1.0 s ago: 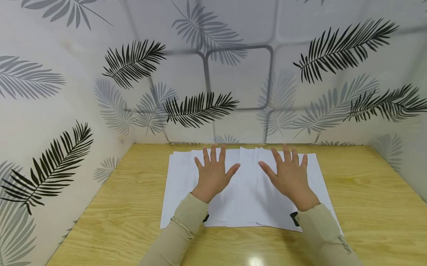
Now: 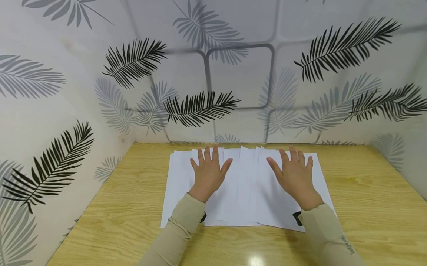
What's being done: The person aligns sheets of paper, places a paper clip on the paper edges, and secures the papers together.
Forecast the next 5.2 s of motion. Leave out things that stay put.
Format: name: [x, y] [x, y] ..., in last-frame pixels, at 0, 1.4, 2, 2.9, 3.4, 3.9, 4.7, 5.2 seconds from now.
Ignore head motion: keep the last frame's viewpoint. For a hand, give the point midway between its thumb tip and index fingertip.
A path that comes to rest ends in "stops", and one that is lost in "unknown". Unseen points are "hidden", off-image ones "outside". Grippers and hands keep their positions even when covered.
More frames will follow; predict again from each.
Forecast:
left hand: [224, 151] [199, 150] [193, 152] [183, 159] [180, 162] [180, 166] [176, 169] [176, 168]
right hand: [271, 153] [291, 155] [296, 161] [303, 173] [307, 174] unknown

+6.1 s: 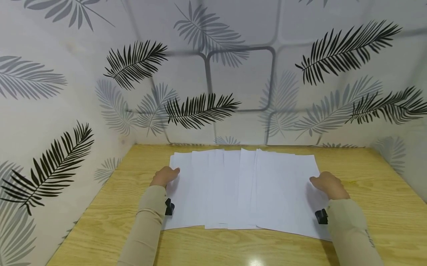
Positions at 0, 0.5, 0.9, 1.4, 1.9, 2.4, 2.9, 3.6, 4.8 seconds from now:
left hand: [178, 168] [181, 168] [185, 168] [188, 168] [192, 168] [195, 168] [198, 168] [203, 168] [211, 167]

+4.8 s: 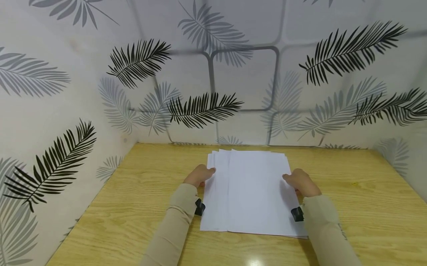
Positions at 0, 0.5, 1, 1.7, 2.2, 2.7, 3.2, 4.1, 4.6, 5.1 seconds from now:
left hand: [213, 167] [216, 168] [220, 168] [223, 168] [223, 167] [219, 164] [218, 164] [218, 169] [220, 168] [221, 165]
right hand: [283, 176] [279, 176] [278, 175] [274, 176] [273, 175] [273, 175] [273, 175] [274, 176] [275, 177] [276, 169]

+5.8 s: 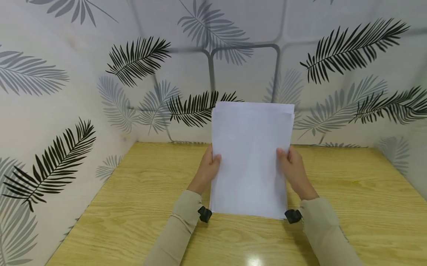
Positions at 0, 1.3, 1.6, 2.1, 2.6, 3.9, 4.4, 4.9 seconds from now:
stack of white paper sheets: [250, 162] [252, 143] [253, 145] [253, 147] [253, 153] [253, 154] [252, 152] [254, 150]
left hand: [220, 147] [223, 145] [223, 147] [222, 147] [223, 145] [223, 134] [226, 139] [227, 136]
right hand: [274, 147] [276, 145] [277, 144] [277, 144] [279, 141] [278, 133] [274, 139] [276, 136]

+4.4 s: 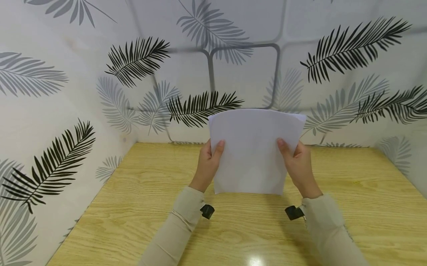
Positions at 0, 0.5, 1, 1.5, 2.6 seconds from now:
stack of white paper sheets: [252, 153] [254, 150] [256, 168] [257, 182] [262, 194]
left hand: [226, 140] [227, 136] [229, 140] [231, 152] [226, 153]
right hand: [275, 139] [276, 136] [277, 140] [273, 153] [276, 163]

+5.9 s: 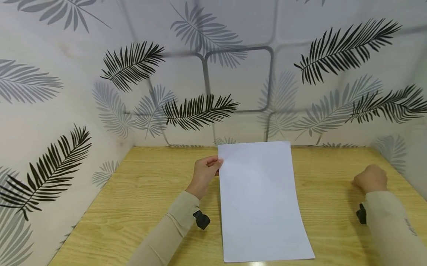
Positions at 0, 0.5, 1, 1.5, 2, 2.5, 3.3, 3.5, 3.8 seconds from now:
small yellow paper clip: hidden hidden hidden hidden [320, 147] [305, 141] [263, 139] [254, 140] [247, 142]
right hand: [350, 177] [339, 168] [330, 156] [322, 149] [314, 143] [300, 136] [261, 137] [254, 139] [247, 140]

